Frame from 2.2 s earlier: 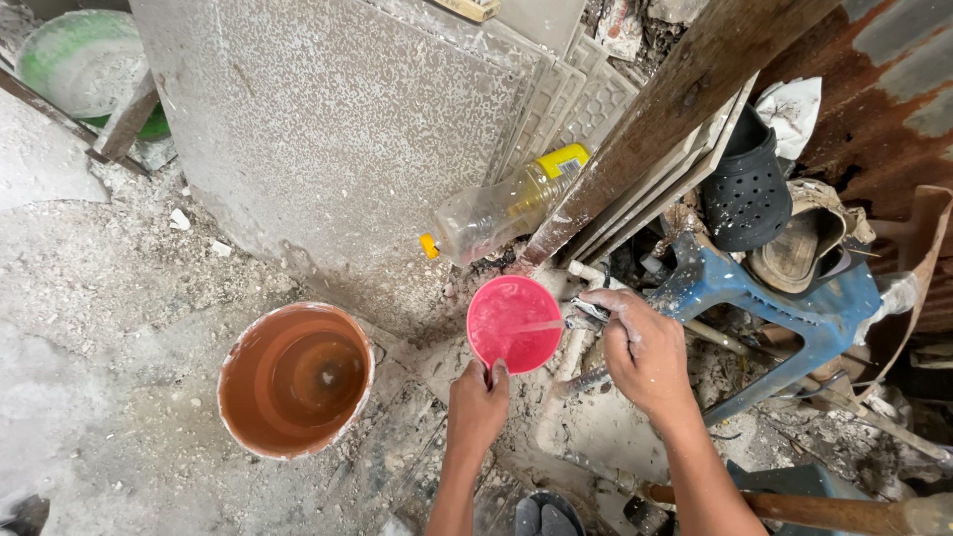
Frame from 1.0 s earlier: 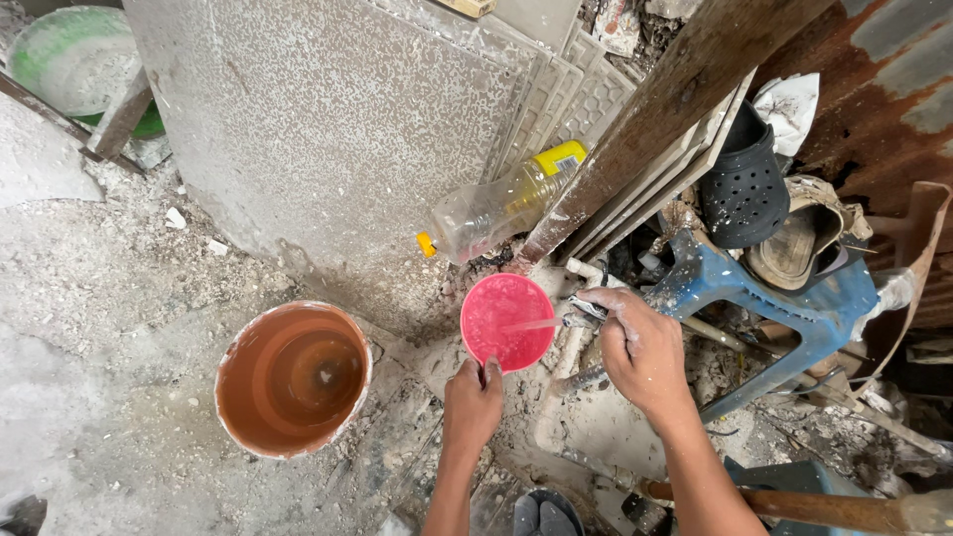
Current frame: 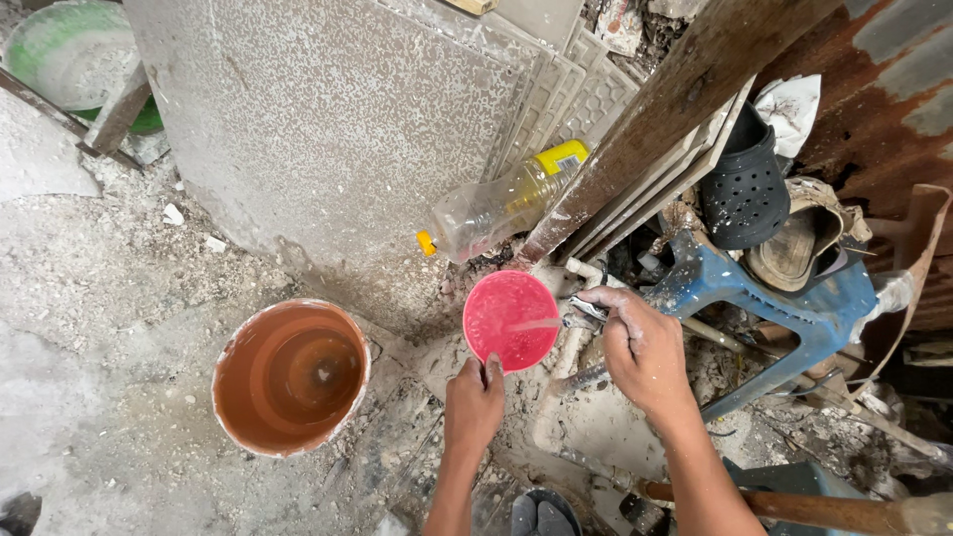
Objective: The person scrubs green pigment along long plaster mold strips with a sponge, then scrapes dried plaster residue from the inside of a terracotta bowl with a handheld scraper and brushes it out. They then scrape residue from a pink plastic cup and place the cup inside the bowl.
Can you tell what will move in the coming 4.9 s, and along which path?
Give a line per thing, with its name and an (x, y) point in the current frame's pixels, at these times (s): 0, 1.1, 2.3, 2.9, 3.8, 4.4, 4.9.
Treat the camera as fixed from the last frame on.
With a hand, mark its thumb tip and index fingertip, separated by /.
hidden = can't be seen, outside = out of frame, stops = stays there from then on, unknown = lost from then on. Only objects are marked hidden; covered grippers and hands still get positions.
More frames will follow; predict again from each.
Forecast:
pink plastic cup with handle: (511, 320) (520, 320) (501, 323) (365, 350) (217, 448) (126, 473) (239, 385)
left hand: (493, 359)/(493, 380) (502, 357)/(502, 377) (480, 365)/(477, 388) (359, 401)/(373, 424) (242, 487)/(253, 511) (193, 486)/(190, 510) (281, 431)/(267, 427)
right hand: (619, 322)/(590, 293) (623, 320)/(589, 300) (645, 348)/(619, 344) (466, 373)/(457, 393) (360, 396)/(353, 395) (403, 373)/(389, 374) (465, 371)/(453, 359)

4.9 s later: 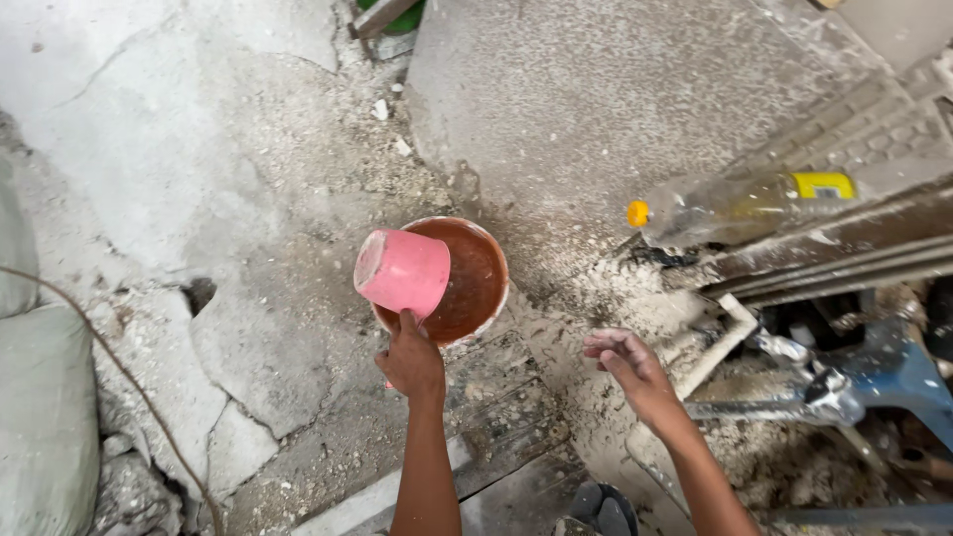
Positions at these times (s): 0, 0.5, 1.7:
pink plastic cup with handle: (404, 272) (584, 295) (696, 340)
left hand: (419, 325)/(410, 317) (552, 338)/(545, 333) (665, 385)/(647, 384)
right hand: (601, 351)/(591, 336) (828, 410)/(831, 376) (819, 374)/(786, 362)

